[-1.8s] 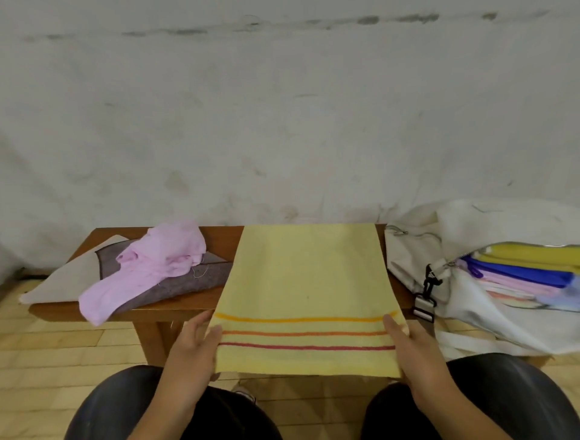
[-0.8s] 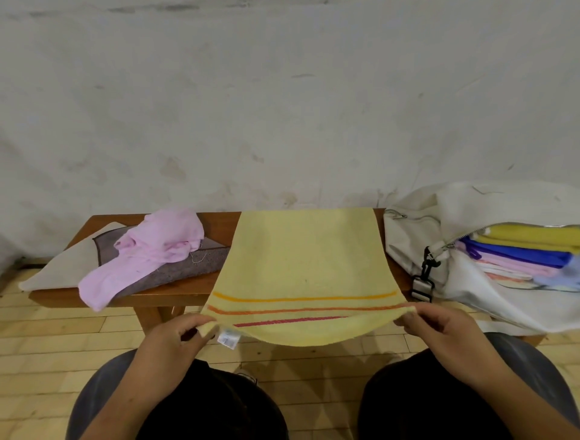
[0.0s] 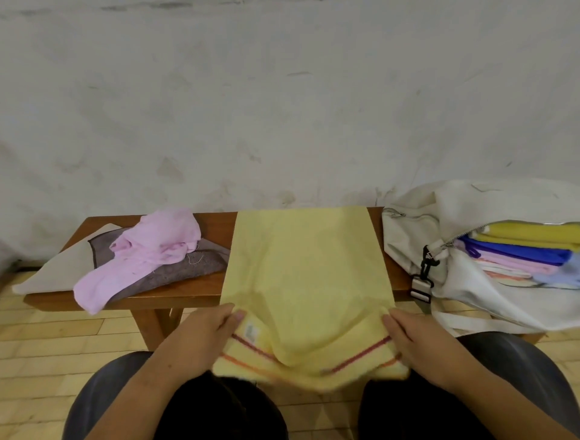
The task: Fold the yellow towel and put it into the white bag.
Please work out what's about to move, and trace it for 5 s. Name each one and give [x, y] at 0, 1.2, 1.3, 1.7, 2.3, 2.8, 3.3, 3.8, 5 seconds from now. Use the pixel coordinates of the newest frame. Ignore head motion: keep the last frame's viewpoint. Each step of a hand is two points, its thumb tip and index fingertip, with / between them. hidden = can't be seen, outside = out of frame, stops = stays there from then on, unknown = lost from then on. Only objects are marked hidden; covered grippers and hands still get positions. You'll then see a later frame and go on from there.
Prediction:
yellow striped towel: [310, 295] [314, 274] [315, 274] [310, 256] [308, 257] [310, 264] [307, 256] [304, 255] [291, 160]
left hand: [243, 309]/[229, 329] [249, 255]/[253, 274] [242, 228]/[248, 247] [242, 190]/[242, 208] [249, 207]/[250, 207] [255, 209]/[253, 212] [244, 195]/[249, 195] [239, 193]/[240, 191] [174, 189]/[176, 185]
right hand: [380, 317]/[384, 339] [391, 257]/[391, 281] [391, 229]/[386, 249] [375, 203]/[368, 203] [367, 211]/[365, 210] [366, 217]/[368, 212] [368, 213]/[366, 211] [367, 209]/[363, 210] [420, 159]/[409, 155]

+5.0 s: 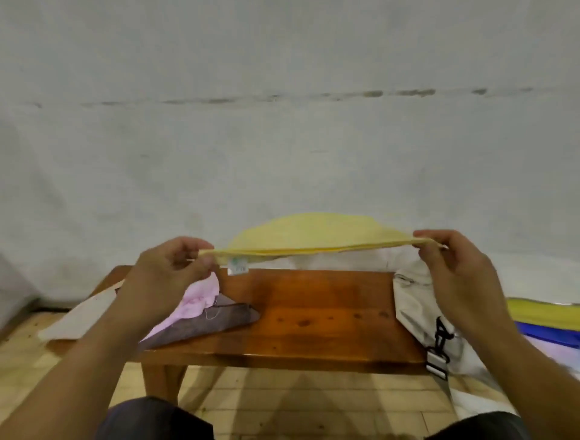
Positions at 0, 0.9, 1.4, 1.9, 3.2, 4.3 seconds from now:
yellow striped towel: [313, 236] [318, 343] [321, 316] stops
left hand: [211, 255]/[213, 252] [235, 391]/[233, 393] [248, 283]/[248, 284] [255, 277]/[253, 278] [256, 276]/[256, 278] [304, 296]/[299, 275]
right hand: [425, 241]/[416, 237] [406, 405]/[400, 405] [392, 286]/[386, 286] [373, 282]/[369, 283] [378, 282]/[374, 284] [327, 300]/[335, 278]

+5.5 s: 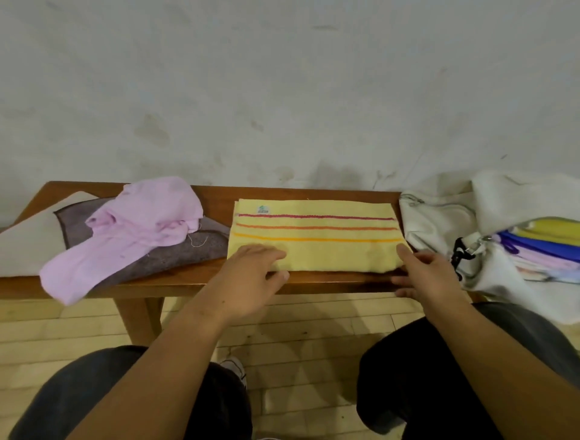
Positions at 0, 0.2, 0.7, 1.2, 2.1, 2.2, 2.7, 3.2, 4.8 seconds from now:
yellow striped towel: [317, 236] [315, 235] [353, 236] [318, 236] [322, 243] [330, 240] [445, 265] outside outside
left hand: [286, 270]/[286, 246] [298, 277]/[298, 245] [360, 310]/[365, 268] [272, 227]/[274, 227] [288, 248]/[278, 231] [293, 249]/[282, 227] [391, 245]/[388, 245] outside outside/[577, 205]
right hand: [399, 246]/[407, 257] [387, 237]/[389, 249] [429, 207]/[431, 201] [296, 269]/[292, 238] [337, 222]/[342, 224] [349, 220]/[347, 216] [482, 242]/[458, 231] outside outside

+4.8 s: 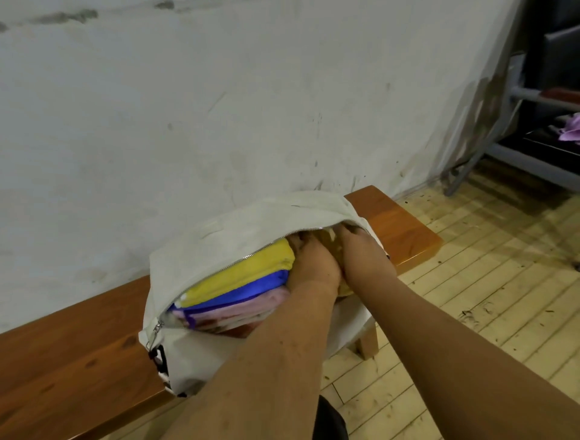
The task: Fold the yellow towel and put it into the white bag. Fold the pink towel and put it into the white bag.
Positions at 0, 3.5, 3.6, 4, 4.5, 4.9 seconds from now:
yellow striped towel: [332, 249] [351, 282] stops
right hand: [338, 249]/[332, 223] [189, 381]/[178, 374] [137, 400]/[127, 390] outside outside outside

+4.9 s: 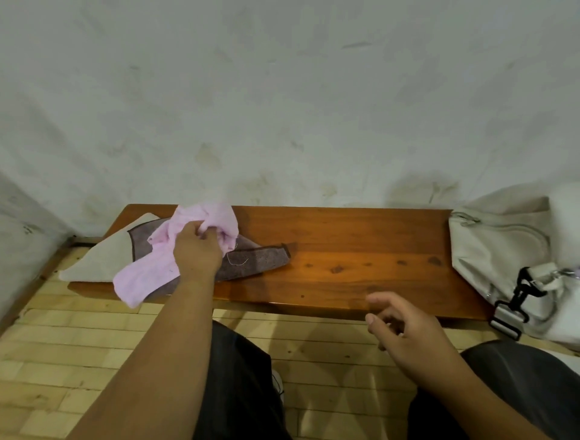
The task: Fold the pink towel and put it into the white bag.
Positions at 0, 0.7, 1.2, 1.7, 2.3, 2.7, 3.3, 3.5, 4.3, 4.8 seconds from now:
pink towel: [179, 243] [291, 267] [356, 262] [397, 258] [369, 267] [366, 266] [360, 274] [362, 275] [377, 146] [366, 285]
gray-brown cloth: [236, 261] [236, 261] [236, 261] [239, 259] [195, 262] stops
left hand: [210, 230]/[208, 224] [340, 286]/[344, 237] [291, 228]/[289, 212] [316, 277]/[282, 235] [367, 281]/[356, 236] [330, 241]/[338, 229] [375, 280]/[377, 297] [376, 292]/[370, 280] [306, 127]/[325, 106] [304, 325]/[278, 343]
right hand: [366, 317]/[364, 296] [393, 296]/[397, 294] [413, 282]/[416, 285] [467, 272]/[452, 280] unknown

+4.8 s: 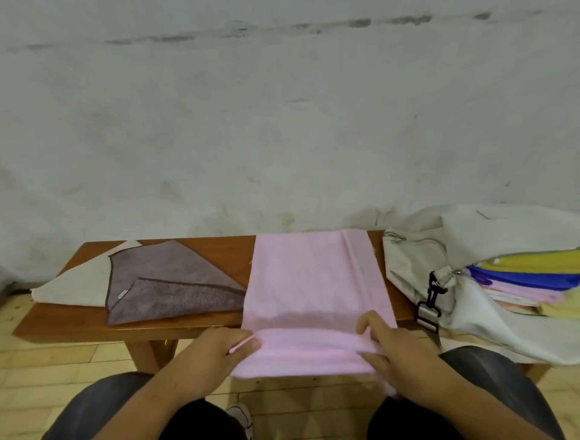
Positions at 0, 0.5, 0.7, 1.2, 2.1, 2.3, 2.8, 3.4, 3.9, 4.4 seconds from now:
pink towel: [315, 299] [317, 293] [307, 276] [279, 181] [303, 281] [301, 294] [300, 303] [310, 295] [310, 284] [312, 285]
left hand: [258, 338]/[236, 357] [237, 332]/[249, 335] [234, 249]/[238, 255] [144, 166]/[175, 180] [201, 297]/[216, 302] [206, 309]/[221, 316] [219, 306]/[230, 312] [233, 286]/[247, 290] [265, 296]/[259, 313] [250, 240]/[246, 255]
right hand: [362, 351]/[359, 338] [407, 339]/[393, 344] [389, 264]/[380, 264] [404, 188]/[376, 164] [402, 309]/[398, 306] [407, 334]/[396, 336] [394, 326]/[383, 330] [394, 290]/[378, 294] [372, 294]/[375, 309] [374, 241]/[372, 249]

